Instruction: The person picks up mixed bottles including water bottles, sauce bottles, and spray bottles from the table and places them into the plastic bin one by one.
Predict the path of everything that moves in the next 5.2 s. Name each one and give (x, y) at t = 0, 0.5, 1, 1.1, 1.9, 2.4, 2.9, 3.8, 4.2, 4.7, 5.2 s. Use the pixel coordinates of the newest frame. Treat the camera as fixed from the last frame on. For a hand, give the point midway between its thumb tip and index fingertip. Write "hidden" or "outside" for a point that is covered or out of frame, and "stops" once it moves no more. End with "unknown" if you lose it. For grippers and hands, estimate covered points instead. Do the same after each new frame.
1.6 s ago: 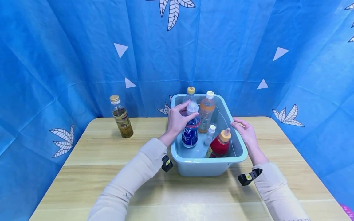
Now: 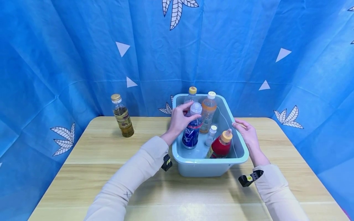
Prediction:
left hand: (195, 108) (194, 107) (191, 108) (189, 108) (170, 108) (155, 109) (139, 109) (115, 105) (112, 102) (113, 99) (114, 98)

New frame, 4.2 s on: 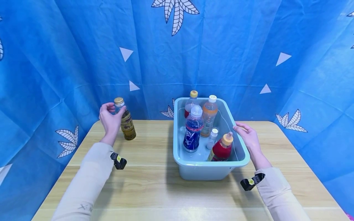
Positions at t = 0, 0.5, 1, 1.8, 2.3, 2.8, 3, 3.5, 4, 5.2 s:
gold-capped bottle of yellow liquid: (126, 120) (126, 120) (126, 120) (126, 120) (125, 120) (126, 121) (125, 121) (126, 122) (132, 121) (145, 122)
left hand: (115, 105) (116, 102) (117, 101) (117, 99) (117, 99) (116, 99) (117, 100) (119, 98) (125, 98) (140, 94)

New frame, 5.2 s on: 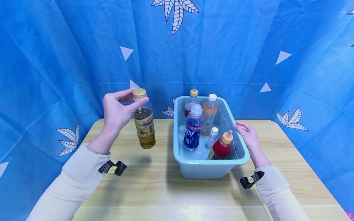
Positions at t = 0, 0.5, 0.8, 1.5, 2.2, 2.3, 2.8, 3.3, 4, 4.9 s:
gold-capped bottle of yellow liquid: (144, 121) (149, 119) (154, 116) (171, 112) (186, 115) (186, 117) (190, 124) (192, 130) (196, 139) (196, 143)
left hand: (140, 93) (147, 88) (153, 84) (172, 77) (186, 83) (187, 85) (191, 96) (194, 106) (198, 118) (199, 124)

